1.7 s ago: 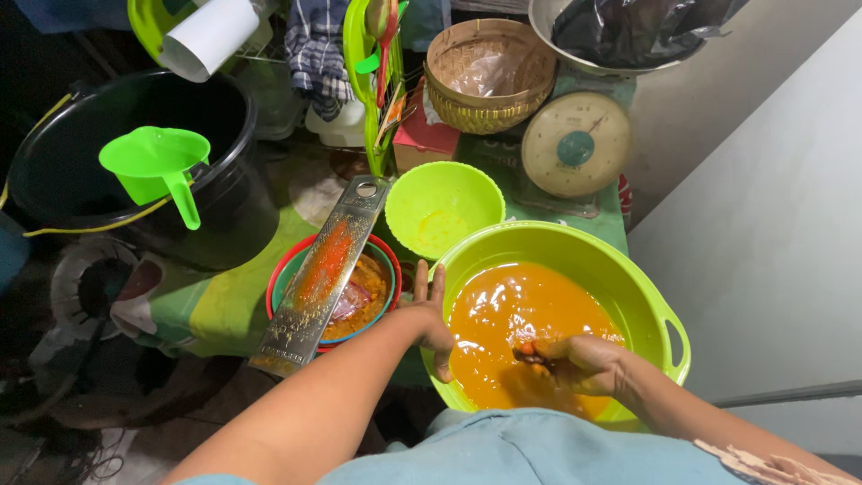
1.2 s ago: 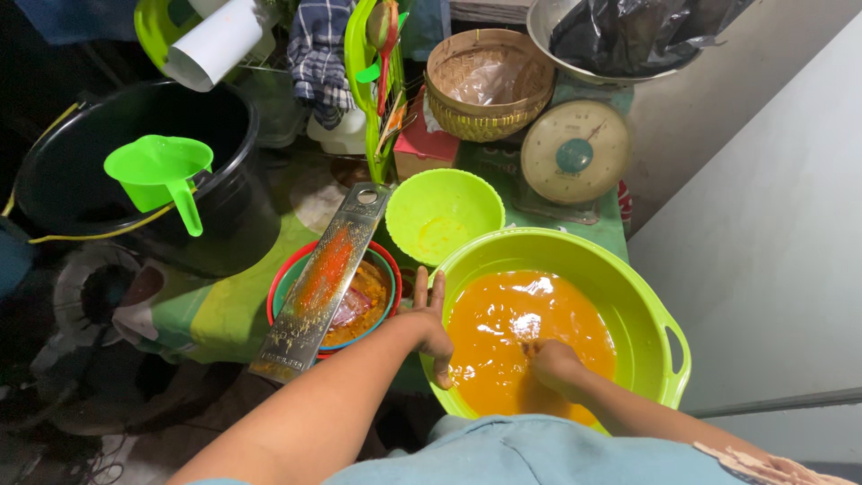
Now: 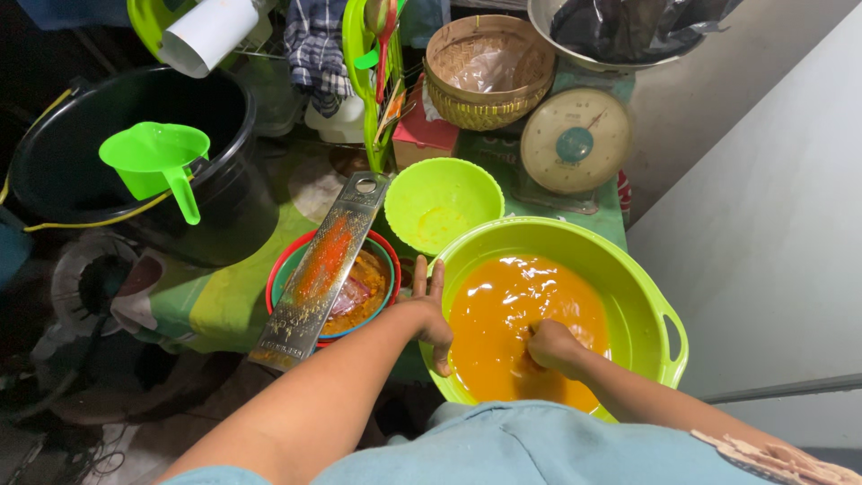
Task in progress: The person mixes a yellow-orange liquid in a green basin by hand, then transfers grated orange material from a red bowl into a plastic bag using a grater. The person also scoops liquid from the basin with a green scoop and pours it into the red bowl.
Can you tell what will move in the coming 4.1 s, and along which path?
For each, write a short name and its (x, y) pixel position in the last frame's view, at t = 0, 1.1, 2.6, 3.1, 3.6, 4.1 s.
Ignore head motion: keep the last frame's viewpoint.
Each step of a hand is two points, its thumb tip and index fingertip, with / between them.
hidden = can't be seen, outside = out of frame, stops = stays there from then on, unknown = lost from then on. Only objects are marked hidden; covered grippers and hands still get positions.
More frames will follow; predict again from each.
right hand: (528, 339)/(525, 350) (526, 312)/(549, 291) (530, 326)/(538, 348) (561, 375)/(563, 343) (513, 383)/(509, 382) (535, 319)/(549, 287)

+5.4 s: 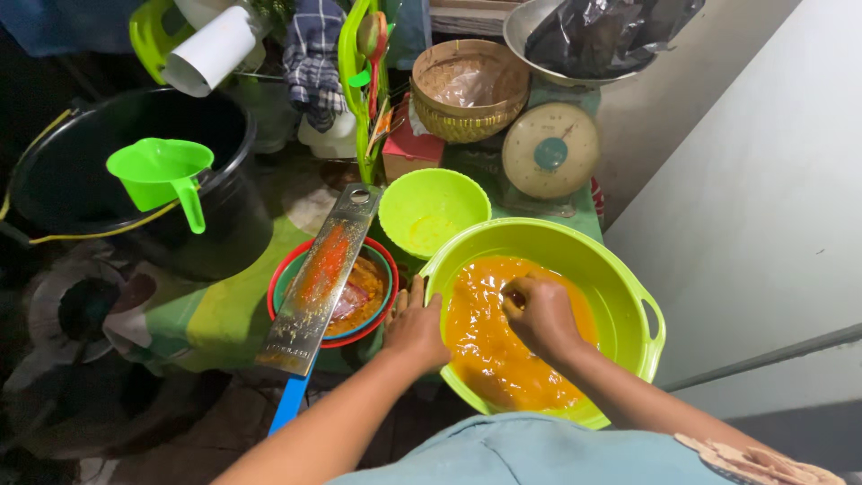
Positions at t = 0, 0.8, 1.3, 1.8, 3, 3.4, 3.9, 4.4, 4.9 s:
left hand: (443, 353)/(435, 292) (417, 353)/(398, 290) (476, 377)/(453, 312) (650, 427)/(609, 353) outside outside outside outside outside
right hand: (510, 304)/(501, 298) (491, 333)/(487, 313) (531, 367)/(536, 326) (684, 415)/(702, 351) outside outside outside outside outside

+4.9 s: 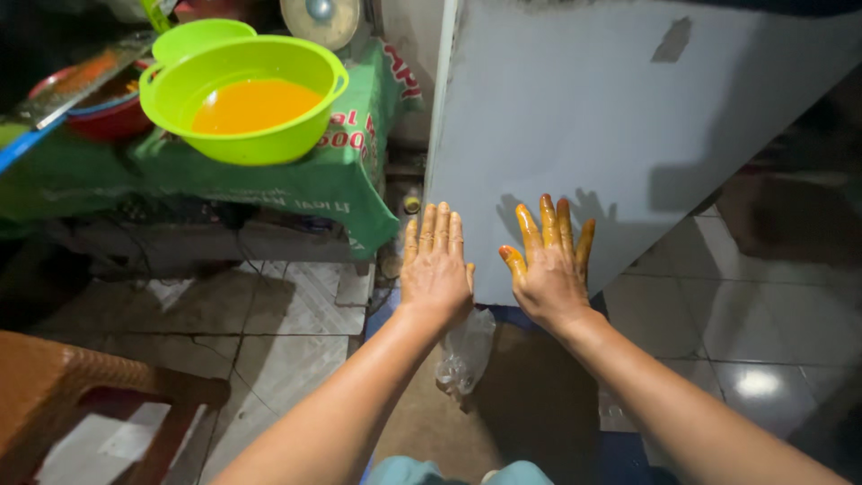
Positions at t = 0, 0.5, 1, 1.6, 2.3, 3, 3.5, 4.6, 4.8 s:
clear plastic bag: (466, 354) (466, 354) (458, 337) (466, 336) (461, 325) (426, 304) (268, 434) outside outside
left hand: (471, 266)/(451, 211) (457, 283)/(445, 248) (455, 329)/(459, 323) (454, 357)/(455, 350) (460, 337)/(458, 330) (428, 285)/(432, 260) (306, 295)/(299, 252) (114, 201)/(82, 154) (85, 158)/(33, 106)
right hand: (503, 249)/(523, 208) (475, 270)/(488, 243) (473, 293)/(482, 270) (470, 298)/(478, 278) (469, 302)/(473, 292) (441, 291)/(455, 260) (390, 270)/(382, 258) (215, 151)/(207, 141) (202, 111)/(195, 103)

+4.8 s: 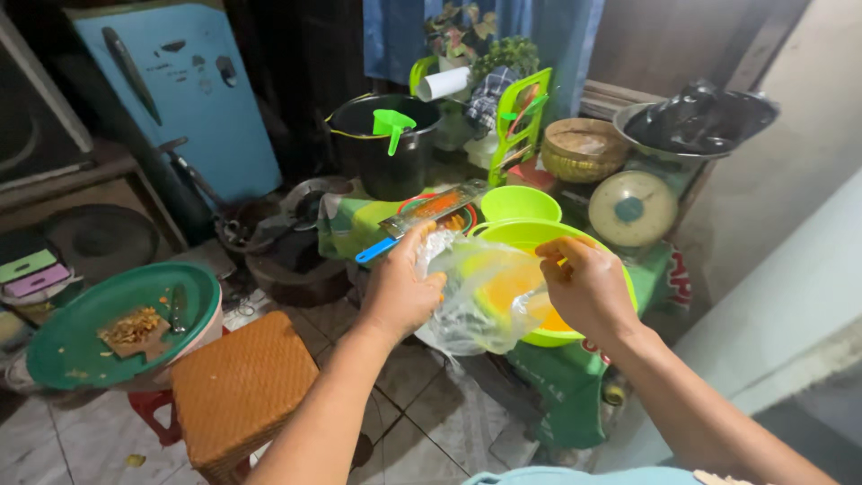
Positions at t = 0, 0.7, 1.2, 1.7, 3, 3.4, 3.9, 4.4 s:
clear plastic bag: (478, 296) (388, 193) (366, 146) (387, 122) (405, 123) (404, 120) (404, 127) (406, 133)
flat metal grater: (434, 207) (434, 207) (434, 207) (434, 207) (453, 143) (461, 141) (429, 108) (429, 108)
small crumpled plastic wrapper: hidden hidden hidden hidden (396, 162) (396, 162) (399, 165) (403, 101)
left hand: (440, 275)/(428, 221) (365, 167)/(353, 138) (349, 124)/(336, 99) (371, 111)/(360, 90) (393, 109)/(393, 92) (391, 104)/(393, 89) (394, 109)/(392, 91) (394, 117)/(393, 100)
right hand: (548, 267)/(543, 255) (460, 198)/(464, 199) (439, 210)/(442, 209) (448, 209)/(443, 209) (482, 191)/(484, 190) (496, 187)/(499, 191) (435, 217)/(451, 210) (460, 170)/(470, 161)

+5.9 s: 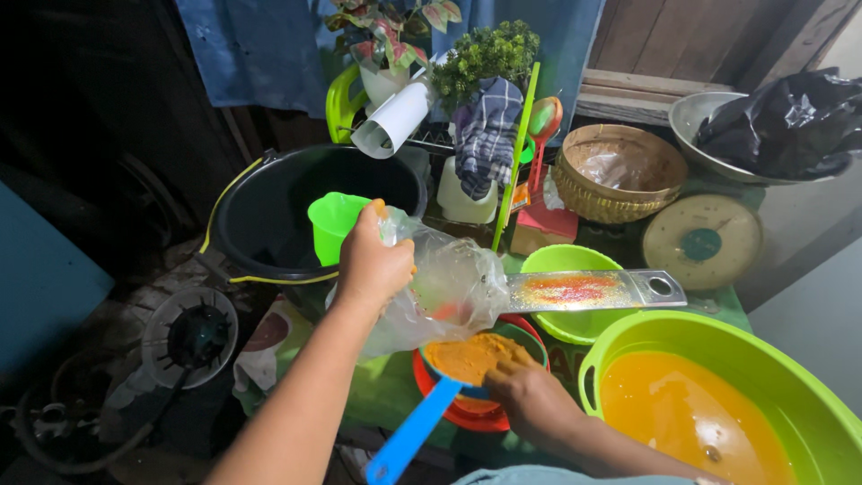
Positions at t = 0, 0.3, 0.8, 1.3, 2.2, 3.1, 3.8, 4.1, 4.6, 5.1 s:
clear plastic bag: (444, 287) (439, 286) (441, 286) (433, 286) (430, 293) (430, 316) (439, 317) (433, 328) (426, 322) (423, 318)
green strainer with blue handle: (482, 356) (488, 363) (593, 279) (591, 264) stops
handful of orange turmeric pieces: hidden hidden (482, 362) (482, 362) (489, 362) (493, 370) (506, 302) (444, 292) (382, 362) (389, 354)
left hand: (405, 244)/(383, 202) (403, 233)/(381, 188) (404, 234)/(384, 194) (396, 247)/(379, 211) (394, 243)/(379, 211) (400, 262)/(384, 226) (410, 284)/(398, 248) (415, 278)/(408, 243) (401, 276)/(391, 236) (404, 271)/(391, 237)
right hand: (500, 399)/(498, 395) (517, 377)/(513, 370) (619, 285)/(616, 277) (574, 295)/(573, 294) (489, 403)/(472, 363) (492, 401)/(477, 386) (531, 313)/(504, 296) (463, 285)/(442, 278) (511, 305)/(509, 309) (506, 388)/(495, 363)

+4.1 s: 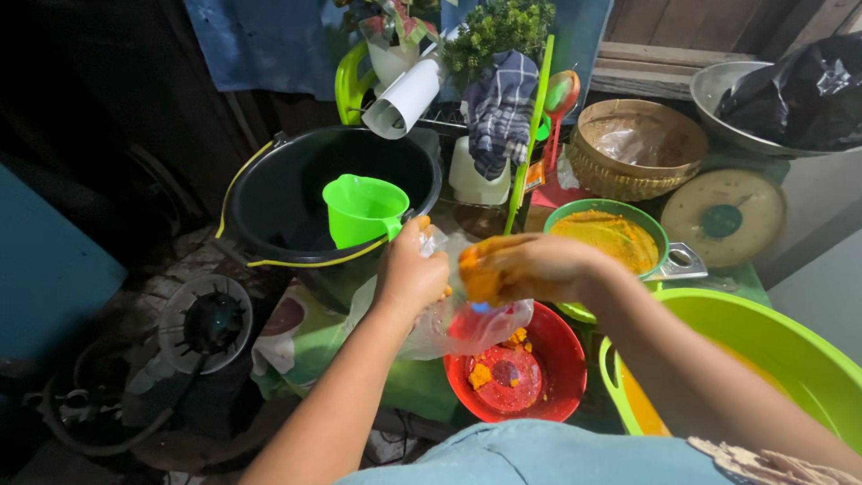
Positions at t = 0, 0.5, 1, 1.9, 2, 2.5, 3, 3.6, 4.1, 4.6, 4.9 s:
clear plastic bag: (455, 310) (448, 304) (445, 301) (443, 310) (443, 311) (442, 309) (443, 306) (443, 302) (434, 302) (439, 288) (466, 242)
handful of orange turmeric pieces: (480, 273) (415, 345) (422, 337) (413, 340) (413, 342) (412, 336) (412, 331) (409, 325) (406, 325) (400, 332) (462, 248)
left hand: (436, 261)/(427, 226) (423, 259)/(410, 219) (425, 253)/(409, 219) (430, 243)/(412, 222) (433, 239)/(413, 223) (430, 235)/(409, 223) (428, 236)/(409, 224) (426, 240)/(406, 227) (423, 234)/(403, 223) (425, 228)/(400, 214) (446, 238)/(415, 216)
right hand: (486, 267)/(463, 260) (530, 286)/(527, 290) (524, 368)/(512, 344) (517, 352)/(513, 345) (524, 297)/(513, 300) (517, 312)/(525, 322) (514, 371)/(510, 374) (482, 359)/(480, 365) (471, 266)/(471, 266) (481, 244)/(470, 239) (487, 199)/(480, 179)

